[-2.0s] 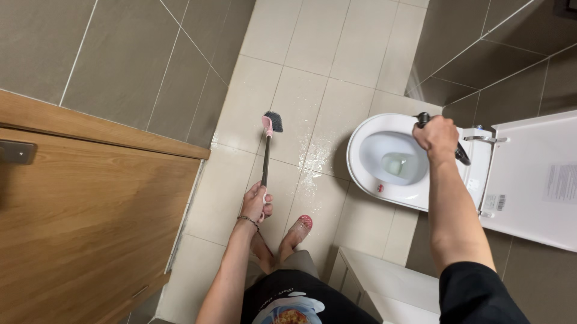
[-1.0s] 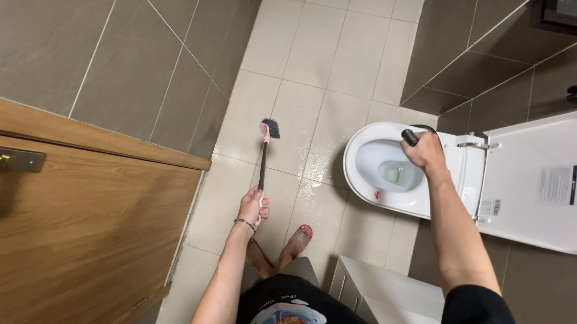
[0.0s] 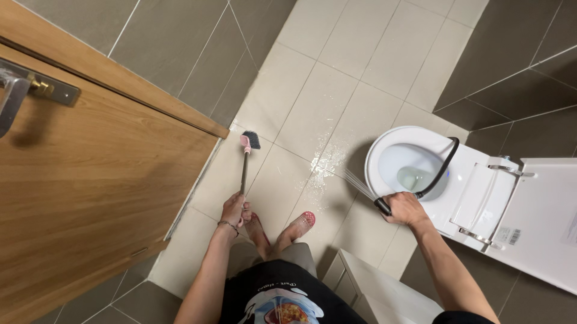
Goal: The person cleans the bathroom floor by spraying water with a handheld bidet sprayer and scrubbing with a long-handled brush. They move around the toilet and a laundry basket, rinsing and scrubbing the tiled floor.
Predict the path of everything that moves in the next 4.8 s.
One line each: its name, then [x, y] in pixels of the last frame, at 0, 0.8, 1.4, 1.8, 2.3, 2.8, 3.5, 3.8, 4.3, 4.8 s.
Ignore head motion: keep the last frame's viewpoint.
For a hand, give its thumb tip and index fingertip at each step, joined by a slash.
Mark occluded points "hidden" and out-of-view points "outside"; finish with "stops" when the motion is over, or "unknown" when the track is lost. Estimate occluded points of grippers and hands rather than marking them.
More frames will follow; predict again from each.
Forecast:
pink long-handled scrub brush: [245, 167] [244, 179] [238, 183] [238, 183] [238, 184] [237, 185] [242, 177] [246, 174] [253, 168] [259, 164]
black handheld bidet sprayer with hose: [388, 205] [387, 234] [374, 227] [374, 223] [373, 221] [376, 222] [377, 208] [379, 207] [382, 198] [383, 197]
left hand: [243, 197]/[247, 192] [241, 209]/[244, 204] [235, 213]/[240, 210] [235, 213]/[240, 210] [236, 212]/[239, 210] [235, 214]/[239, 212] [241, 206]/[245, 203] [244, 205]/[248, 201] [250, 199]/[251, 195] [255, 195]/[257, 192]
right hand: [383, 206]/[390, 207] [386, 235]/[390, 233] [378, 230]/[380, 228] [376, 223]/[379, 223] [373, 220]/[378, 220] [375, 222]/[380, 221] [375, 211]/[380, 209] [378, 211]/[382, 208] [379, 202]/[384, 201] [379, 204]/[385, 201]

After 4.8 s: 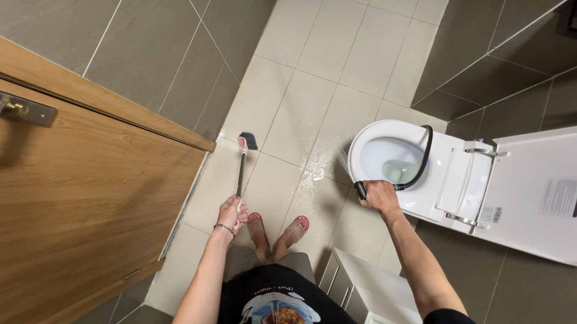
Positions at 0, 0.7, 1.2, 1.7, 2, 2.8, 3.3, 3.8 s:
pink long-handled scrub brush: [242, 168] [241, 165] [240, 160] [239, 161] [239, 163] [244, 151] [266, 112] [284, 67]
black handheld bidet sprayer with hose: [365, 189] [373, 181] [387, 157] [385, 153] [371, 176] [395, 149] [421, 129] [434, 78]
left hand: [239, 199]/[242, 197] [239, 197]/[242, 192] [236, 193]/[241, 188] [237, 193]/[240, 187] [237, 194]/[241, 189] [244, 181]/[246, 179] [262, 139]/[263, 139] [276, 96]/[278, 97]
right hand: [362, 196]/[368, 192] [376, 188]/[379, 186] [382, 159]/[389, 160] [380, 155]/[387, 156] [374, 182]/[379, 182] [392, 151]/[399, 154] [421, 137]/[425, 137] [431, 79]/[438, 86]

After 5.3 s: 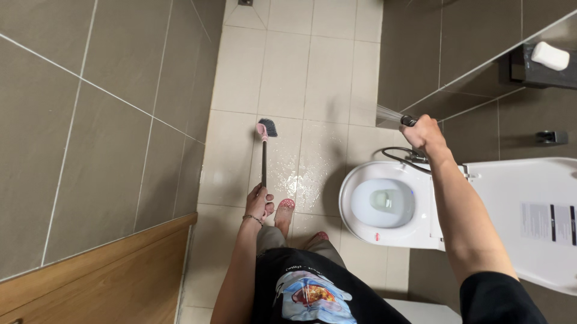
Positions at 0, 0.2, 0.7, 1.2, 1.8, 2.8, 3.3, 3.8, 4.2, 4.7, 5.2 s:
pink long-handled scrub brush: [264, 157] [261, 156] [252, 160] [250, 168] [247, 168] [247, 165] stops
black handheld bidet sprayer with hose: [412, 123] [406, 120] [385, 142] [362, 183] [357, 173] [357, 174] [361, 168] [358, 165] [355, 161] stops
left hand: [266, 188]/[268, 185] [263, 187]/[265, 185] [255, 191]/[256, 191] [255, 196]/[255, 198] [253, 196]/[253, 200] [252, 194]/[252, 195] [251, 193]/[253, 193] [252, 193]/[252, 194] stops
right hand: [403, 128]/[414, 131] [396, 125]/[404, 129] [378, 147]/[386, 147] [360, 188]/[367, 187] [351, 176]/[360, 178] [351, 177]/[359, 179] [354, 170]/[361, 171] [351, 165]/[357, 168] [348, 162]/[355, 165] stops

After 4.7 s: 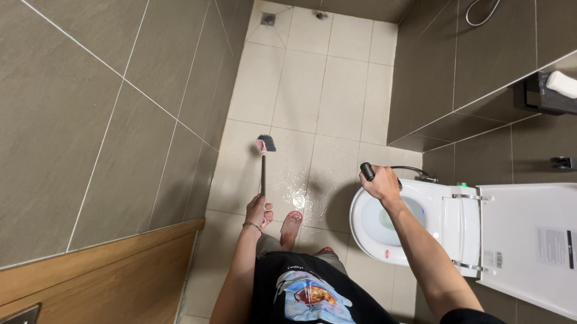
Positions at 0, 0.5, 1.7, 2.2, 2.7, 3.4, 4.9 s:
black handheld bidet sprayer with hose: [370, 173] [370, 171] [371, 171] [369, 172] [372, 172] [380, 174] [384, 188]
right hand: [363, 174]/[369, 177] [363, 172]/[369, 176] [364, 172]/[370, 176] [362, 173]/[368, 176] [366, 173]/[372, 178] [373, 175]/[379, 181] [376, 186]/[382, 190]

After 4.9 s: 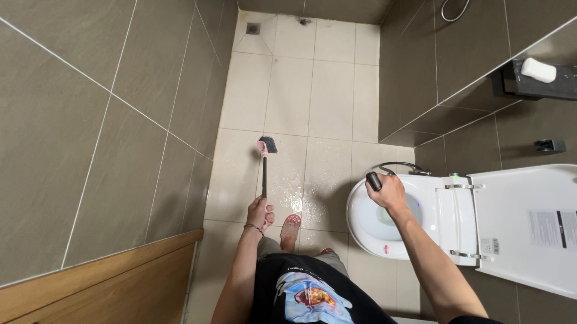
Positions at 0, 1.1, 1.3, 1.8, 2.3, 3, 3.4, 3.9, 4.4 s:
pink long-handled scrub brush: [264, 170] [264, 172] [265, 170] [269, 169] [270, 168] [275, 160] [282, 142] [308, 94] [353, 78]
black handheld bidet sprayer with hose: [376, 183] [376, 184] [382, 182] [382, 186] [381, 188] [395, 167] [389, 150] [373, 161] [362, 182]
left hand: [265, 199]/[267, 198] [266, 200]/[268, 199] [266, 199]/[269, 196] [270, 197]/[272, 195] [270, 197]/[272, 195] [273, 190]/[275, 188] [274, 174]/[278, 169] [283, 116]/[284, 115] [318, 78]/[320, 81]
right hand: [368, 181]/[375, 185] [370, 188]/[377, 189] [376, 185]/[382, 188] [377, 190]/[385, 193] [375, 191]/[383, 194] [387, 168]/[395, 173] [381, 147]/[386, 155] [375, 152]/[368, 158] [369, 178]/[365, 175]

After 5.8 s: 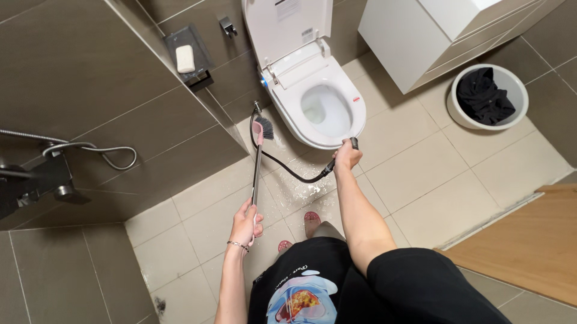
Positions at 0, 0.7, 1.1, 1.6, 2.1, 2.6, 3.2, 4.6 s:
pink long-handled scrub brush: [257, 167] [275, 158] [282, 156] [292, 152] [282, 145] [271, 142] [261, 159] [249, 175]
black handheld bidet sprayer with hose: [349, 148] [384, 153] [394, 171] [398, 177] [378, 122] [380, 92] [328, 119] [327, 146]
left hand: [254, 206]/[252, 197] [267, 199]/[265, 190] [273, 196]/[270, 187] [281, 192]/[279, 184] [275, 188]/[272, 179] [270, 186]/[266, 178] [267, 198]/[261, 191] [258, 217]/[253, 209]
right hand: [346, 139]/[341, 145] [386, 142]/[382, 143] [400, 164]/[395, 165] [403, 169]/[400, 173] [376, 113]/[375, 119] [378, 82]/[373, 87] [322, 114]/[320, 122] [319, 140]/[319, 146]

